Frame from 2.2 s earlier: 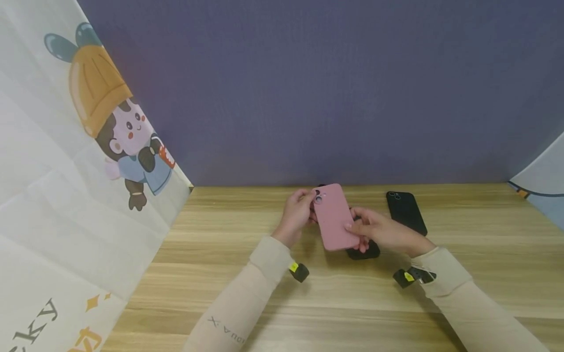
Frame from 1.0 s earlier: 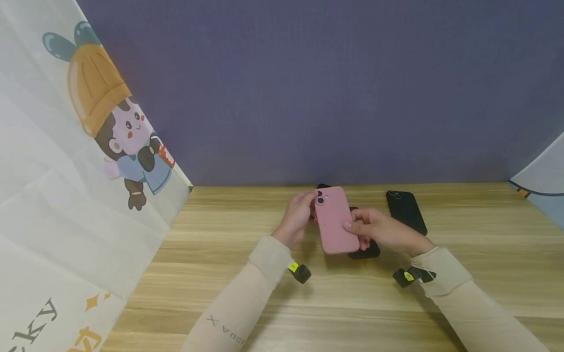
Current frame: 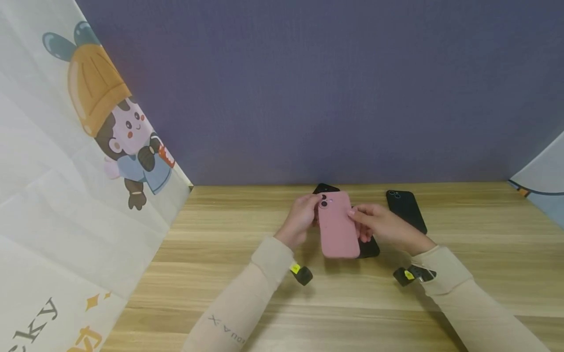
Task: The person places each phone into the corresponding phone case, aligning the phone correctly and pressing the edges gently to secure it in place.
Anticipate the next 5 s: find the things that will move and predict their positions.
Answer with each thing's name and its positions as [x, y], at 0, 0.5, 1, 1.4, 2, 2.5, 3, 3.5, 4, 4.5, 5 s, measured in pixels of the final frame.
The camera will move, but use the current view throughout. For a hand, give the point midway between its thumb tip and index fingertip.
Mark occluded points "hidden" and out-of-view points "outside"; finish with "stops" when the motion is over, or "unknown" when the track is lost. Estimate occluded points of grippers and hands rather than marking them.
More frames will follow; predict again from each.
phone in pink case: [338, 225] [345, 232] [346, 233] [347, 233] [341, 224] [339, 223] [340, 222] [343, 217] stops
left hand: [326, 200] [336, 204] [338, 205] [338, 204] [329, 199] [326, 198] [327, 198] [332, 201] [336, 205] stops
right hand: [354, 221] [359, 207] [360, 206] [360, 205] [356, 214] [353, 219] [354, 219] [357, 214] stops

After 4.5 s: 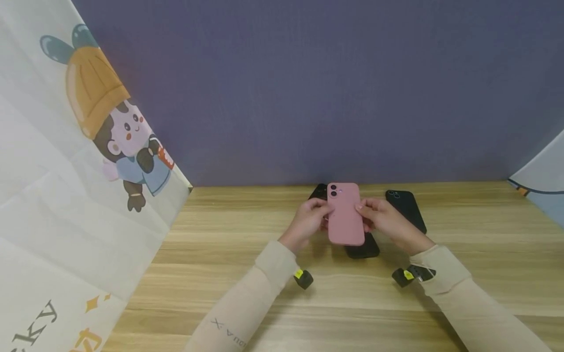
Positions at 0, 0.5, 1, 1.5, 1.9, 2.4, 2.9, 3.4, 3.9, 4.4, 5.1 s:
phone in pink case: [345, 214] [346, 215] [346, 215] [346, 215] [347, 214] [359, 205] [379, 200] [386, 210] [382, 211] [377, 213] [374, 214]
black phone case: [365, 247] [365, 247] [365, 247] [365, 247] [365, 247] [365, 247] [365, 247] [365, 247] [365, 247] [354, 232] [350, 233]
right hand: [360, 212] [359, 213] [359, 214] [359, 214] [360, 211] [374, 200] [393, 196] [400, 205] [397, 207] stops

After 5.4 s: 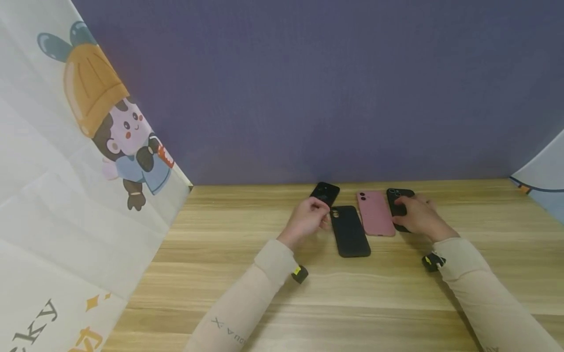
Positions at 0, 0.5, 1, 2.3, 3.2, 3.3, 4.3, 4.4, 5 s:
glossy black phone: [324, 195] [322, 199] [320, 201] [311, 211] [310, 212] [310, 211] [313, 217] stops
left hand: [332, 209] [323, 212] [326, 223] [328, 234] [324, 242] [324, 241] [317, 224] [317, 225] [315, 220]
right hand: [399, 210] [396, 214] [386, 210] [352, 240] [353, 239] [353, 239] [352, 228] stops

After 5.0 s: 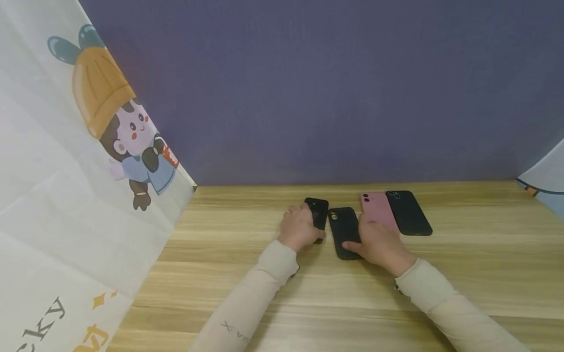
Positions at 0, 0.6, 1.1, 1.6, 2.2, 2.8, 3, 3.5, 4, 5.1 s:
black phone case: [346, 233] [345, 233] [344, 231] [343, 231] [349, 221] [358, 207] [358, 208] [356, 209] [355, 212] [352, 213]
glossy black phone: [317, 218] [317, 218] [316, 218] [315, 218] [318, 222] [329, 212] [330, 211] [332, 211] [331, 214] [331, 216]
left hand: [318, 220] [317, 217] [316, 218] [315, 220] [316, 224] [328, 214] [329, 214] stops
right hand: [356, 232] [353, 238] [357, 231] [354, 240] [365, 225] [372, 212] [372, 213] [371, 212] [370, 216] [366, 215]

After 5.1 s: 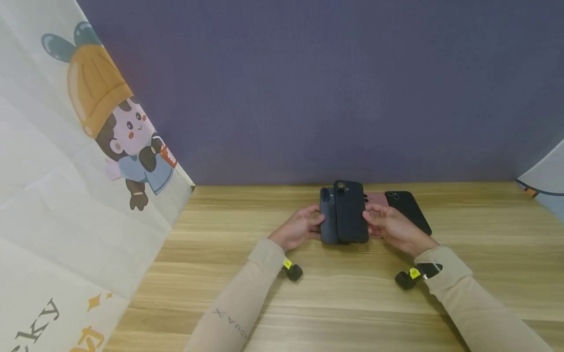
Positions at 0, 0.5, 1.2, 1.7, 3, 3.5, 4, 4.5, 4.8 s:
black phone case: [351, 212] [348, 213] [347, 215] [345, 216] [341, 218] stops
right hand: [365, 214] [363, 215] [361, 217] [359, 220] [358, 220] [357, 222] stops

